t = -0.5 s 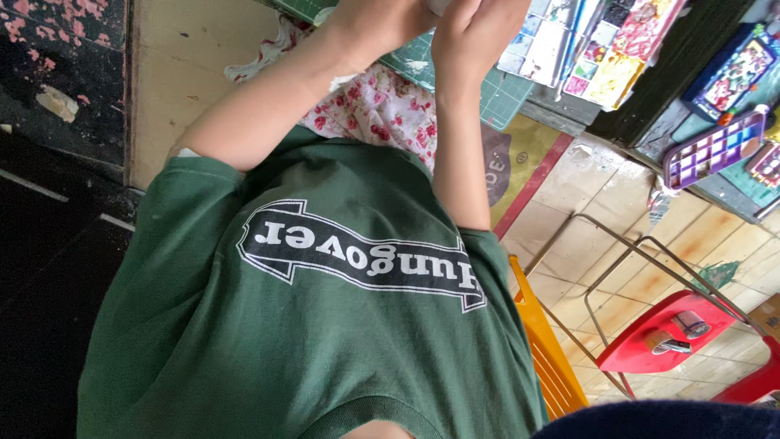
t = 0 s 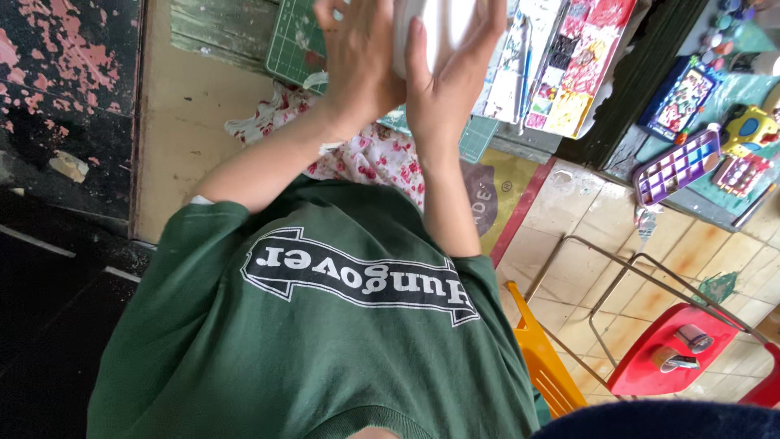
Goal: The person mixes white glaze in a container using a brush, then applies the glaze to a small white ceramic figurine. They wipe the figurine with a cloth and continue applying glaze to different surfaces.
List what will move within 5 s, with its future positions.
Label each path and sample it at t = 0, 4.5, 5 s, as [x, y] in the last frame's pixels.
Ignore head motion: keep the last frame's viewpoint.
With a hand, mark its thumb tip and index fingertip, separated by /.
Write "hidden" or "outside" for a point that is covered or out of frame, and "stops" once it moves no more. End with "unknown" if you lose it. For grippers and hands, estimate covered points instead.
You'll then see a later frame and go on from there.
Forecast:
white rectangular ceramic tray: [436, 34] hidden [361, 77]
right hand: [411, 20]/outside [391, 108]/[408, 90] [362, 86]/[403, 51]

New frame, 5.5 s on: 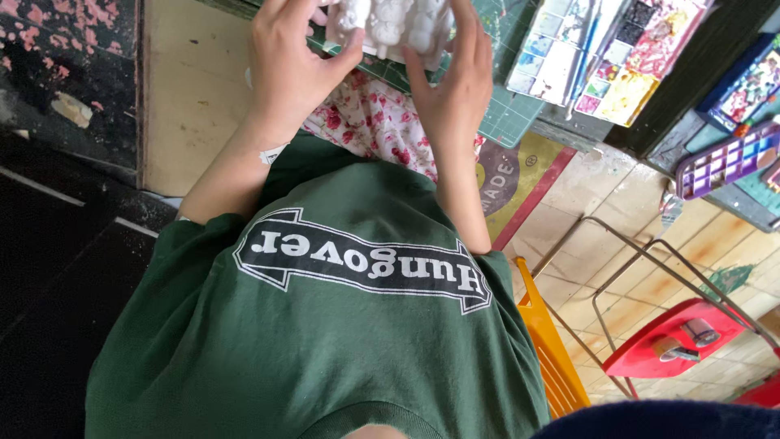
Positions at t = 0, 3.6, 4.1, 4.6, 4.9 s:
white rectangular ceramic tray: [392, 34] [429, 37] [424, 13] [432, 45] [405, 36]
white ceramic figurine: [389, 21] [389, 21] [407, 13] [414, 46] [422, 67]

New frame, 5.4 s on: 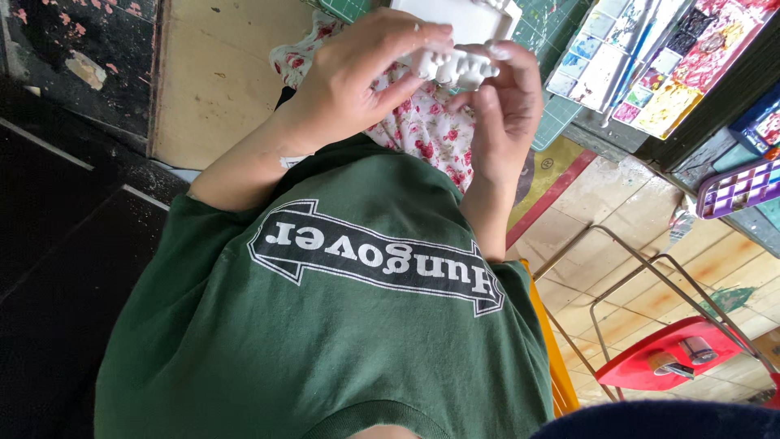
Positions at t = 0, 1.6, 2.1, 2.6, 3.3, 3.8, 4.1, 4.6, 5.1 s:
white ceramic figurine: [455, 66] [366, 13] outside outside [453, 36] [454, 55] [460, 53] [458, 45] [465, 53]
gray sandpaper disc: hidden hidden hidden outside [504, 128] [508, 134] [510, 138] [527, 129] [513, 140]
left hand: [421, 75]/[435, 38] outside outside outside [429, 59]/[448, 8] [434, 79]/[456, 31] [438, 85]/[467, 11] [425, 49]/[460, 7] [439, 92]/[460, 16]
right hand: [483, 83]/[499, 50] [599, 23]/[593, 33] unknown

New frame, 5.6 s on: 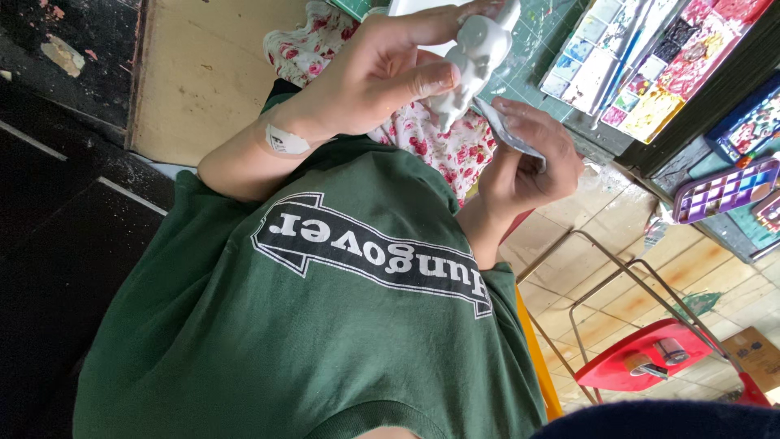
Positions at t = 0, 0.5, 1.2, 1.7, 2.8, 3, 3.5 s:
white ceramic figurine: [473, 63] [459, 63] [472, 72] [461, 70] [479, 57] [479, 61] [390, 20]
gray sandpaper disc: [509, 132] [496, 122] [503, 123] [516, 125] [518, 103] [510, 94] [431, 45]
left hand: [449, 79]/[480, 22] [442, 67]/[473, 37] [456, 75]/[483, 45] [437, 71]/[475, 47] [465, 83]/[473, 17] [465, 91]/[467, 26] outside
right hand: [514, 114]/[516, 123] [505, 112]/[505, 116] [509, 103]/[512, 111] [525, 105]/[525, 116] [526, 102]/[542, 89] [523, 102]/[547, 71] [444, 48]/[466, 4]

